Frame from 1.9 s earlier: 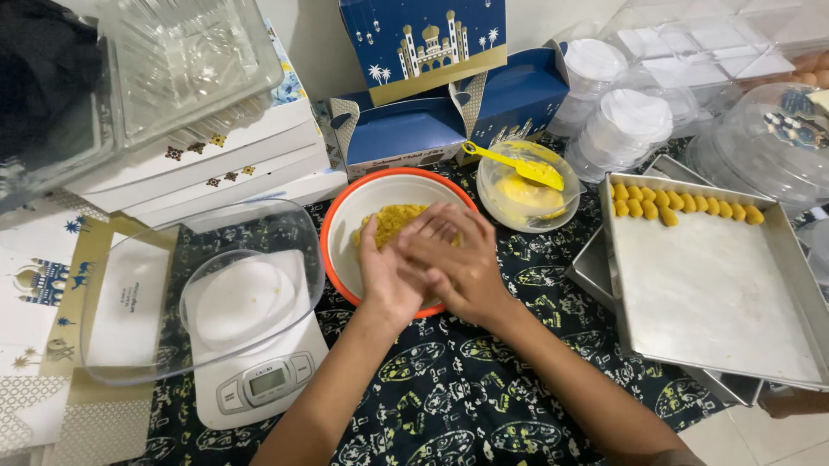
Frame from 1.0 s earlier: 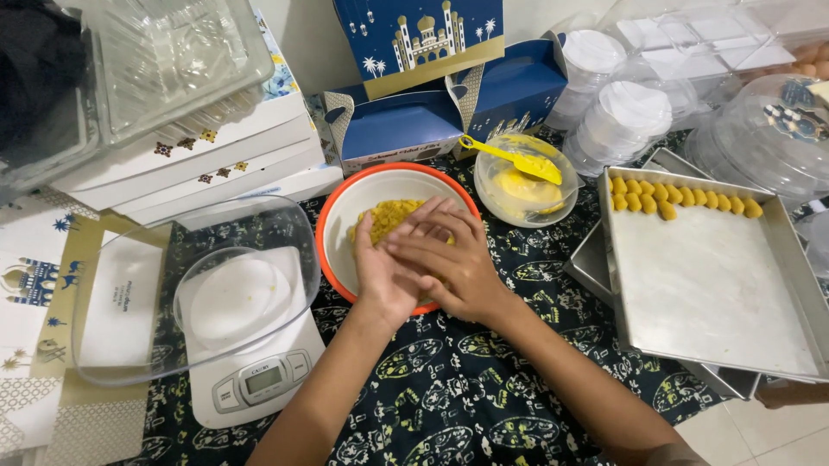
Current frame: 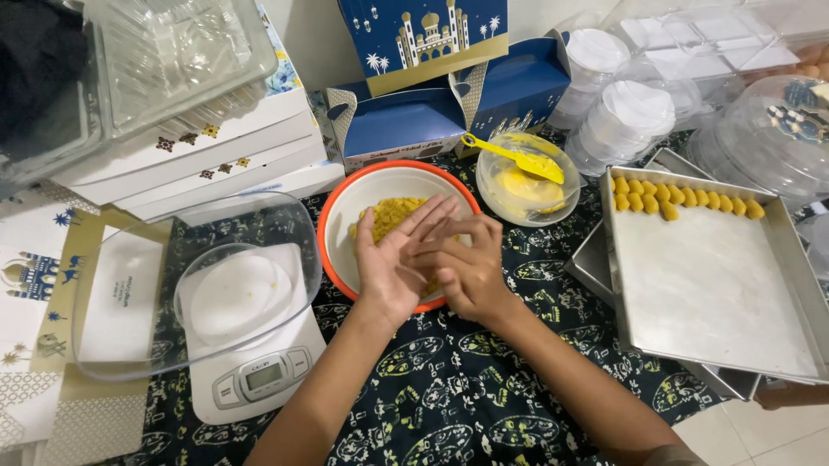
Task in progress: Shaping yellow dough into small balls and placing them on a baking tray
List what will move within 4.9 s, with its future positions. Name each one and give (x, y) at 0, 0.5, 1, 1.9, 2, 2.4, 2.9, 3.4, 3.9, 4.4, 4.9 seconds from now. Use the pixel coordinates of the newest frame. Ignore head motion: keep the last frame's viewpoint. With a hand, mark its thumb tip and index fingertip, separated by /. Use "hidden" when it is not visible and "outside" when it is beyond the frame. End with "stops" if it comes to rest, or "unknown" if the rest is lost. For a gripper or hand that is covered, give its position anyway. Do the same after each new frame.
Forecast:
right hand: (443, 272)/(415, 261) (445, 269)/(411, 266) (454, 255)/(418, 250) (425, 273)/(401, 253) (436, 275)/(403, 262) (434, 247)/(410, 231) (441, 255)/(408, 242) (435, 270)/(404, 252) (444, 263)/(414, 250) (448, 268)/(415, 251) (435, 294)/(402, 266)

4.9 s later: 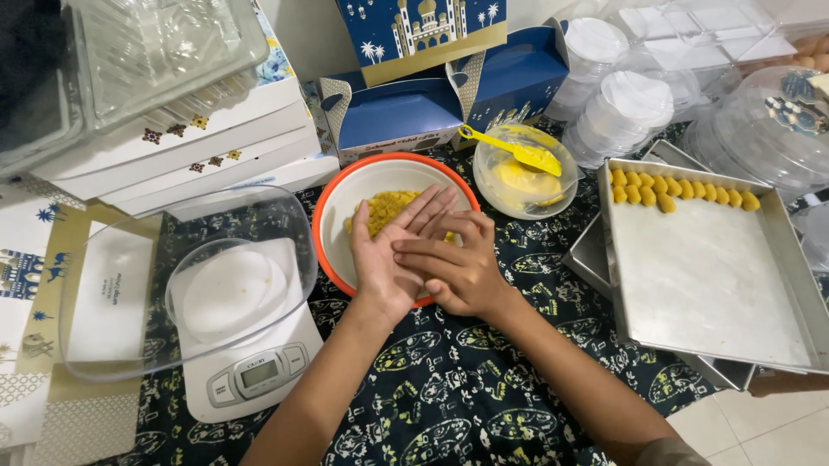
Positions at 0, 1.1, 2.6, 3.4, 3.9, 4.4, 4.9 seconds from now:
right hand: (433, 288)/(398, 260) (445, 283)/(415, 248) (436, 271)/(407, 257) (432, 273)/(407, 250) (426, 275)/(395, 253) (441, 240)/(412, 227) (435, 288)/(401, 274)

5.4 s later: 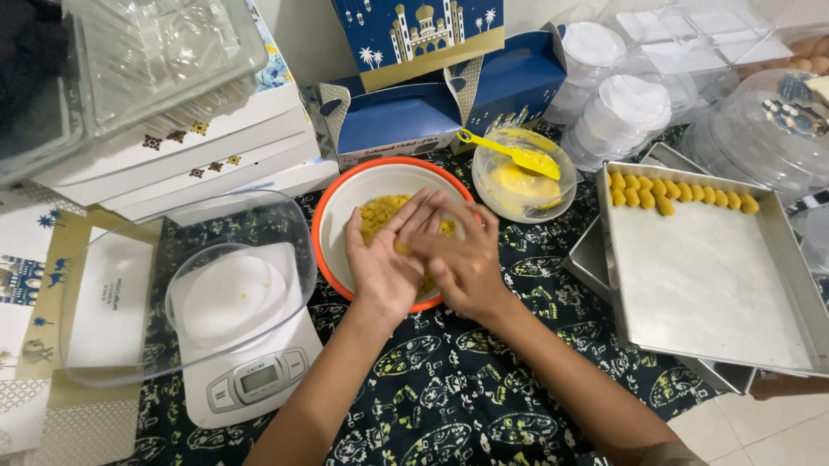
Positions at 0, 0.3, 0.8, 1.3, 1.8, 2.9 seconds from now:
right hand: (436, 263)/(410, 249) (435, 256)/(406, 247) (453, 287)/(409, 262) (450, 268)/(409, 248) (443, 294)/(399, 274) (441, 294)/(402, 272)

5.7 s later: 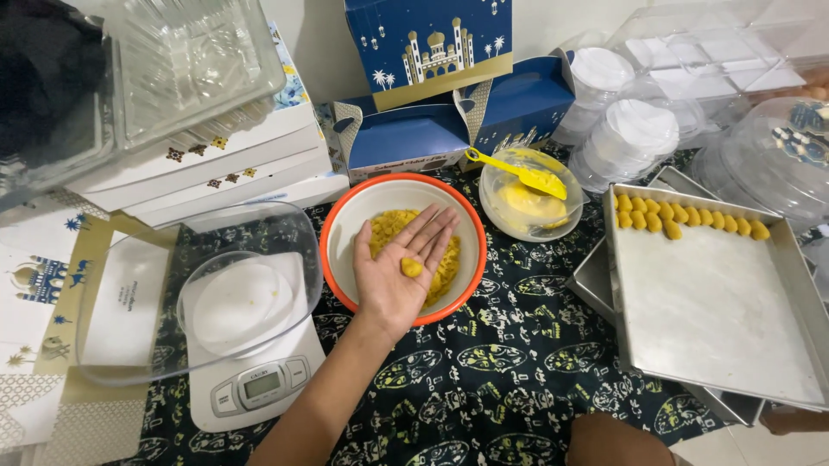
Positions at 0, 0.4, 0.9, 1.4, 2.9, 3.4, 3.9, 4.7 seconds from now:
small yellow dough piece: (411, 267) (412, 267) (412, 266) (408, 265) (413, 270) (419, 283) stops
left hand: (366, 223)/(434, 206) (365, 221)/(434, 206) (364, 219)/(433, 205) (369, 215)/(432, 205) (375, 219)/(448, 215) (387, 220)/(459, 221) stops

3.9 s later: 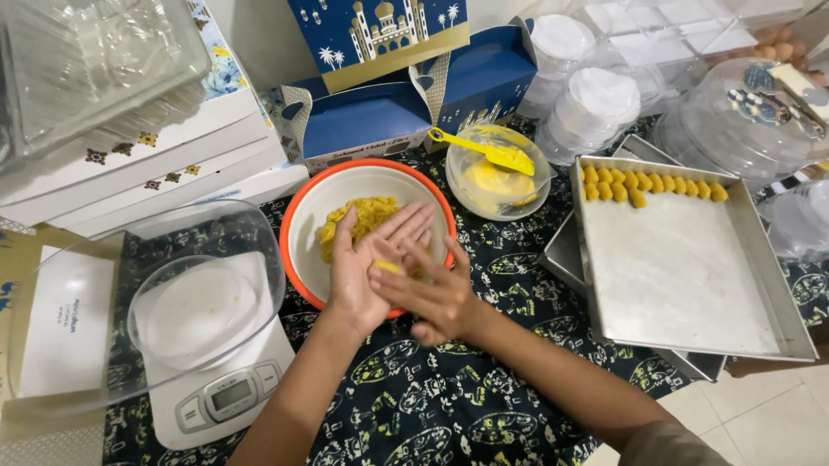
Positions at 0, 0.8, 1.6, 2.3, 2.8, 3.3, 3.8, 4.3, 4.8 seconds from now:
small yellow dough piece: (387, 267) (385, 266) (382, 263) (384, 269) (429, 279) (714, 170) (649, 192) stops
left hand: (348, 205)/(420, 202) (345, 206)/(416, 201) (342, 206)/(410, 196) (346, 207)/(412, 194) (339, 209)/(405, 192) (341, 205)/(402, 191) stops
right hand: (417, 318)/(377, 273) (427, 317)/(381, 271) (420, 265)/(408, 231) (391, 282)/(375, 259) (432, 299)/(433, 263) (705, 178)/(720, 162) (648, 197)/(655, 189) (651, 203)/(658, 180) (650, 201)/(652, 189)

